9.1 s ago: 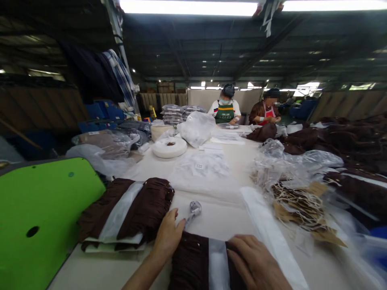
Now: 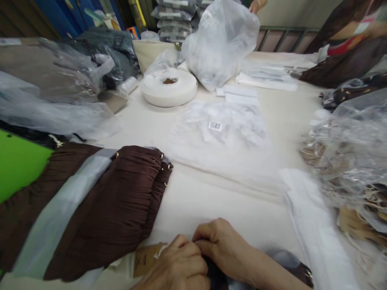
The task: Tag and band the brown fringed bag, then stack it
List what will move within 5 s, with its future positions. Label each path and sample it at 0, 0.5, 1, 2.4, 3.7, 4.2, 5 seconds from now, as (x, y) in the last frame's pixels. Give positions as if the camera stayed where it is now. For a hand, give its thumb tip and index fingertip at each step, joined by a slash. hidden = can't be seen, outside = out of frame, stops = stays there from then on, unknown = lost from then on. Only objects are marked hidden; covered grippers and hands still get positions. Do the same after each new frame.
brown fringed bag with white band and tag: (235, 282) outside outside outside outside hidden outside
left hand: (211, 287)/(204, 288) outside (197, 288)/(209, 286) outside unknown
right hand: (197, 247)/(191, 256) (202, 248)/(200, 261) (204, 248)/(195, 251) outside/(270, 256) unknown

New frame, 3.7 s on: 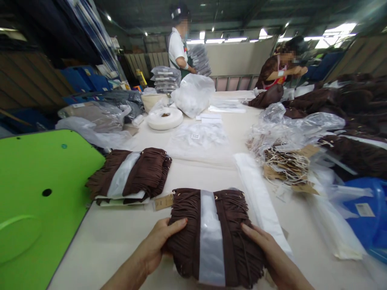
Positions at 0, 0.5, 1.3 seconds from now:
brown fringed bag with white band and tag: (210, 237) (209, 224) (113, 156)
left hand: (189, 221)/(189, 224) (180, 199)/(178, 202) (87, 146)/(90, 152)
right hand: (243, 226)/(234, 224) (244, 208)/(235, 205) (132, 145)/(138, 144)

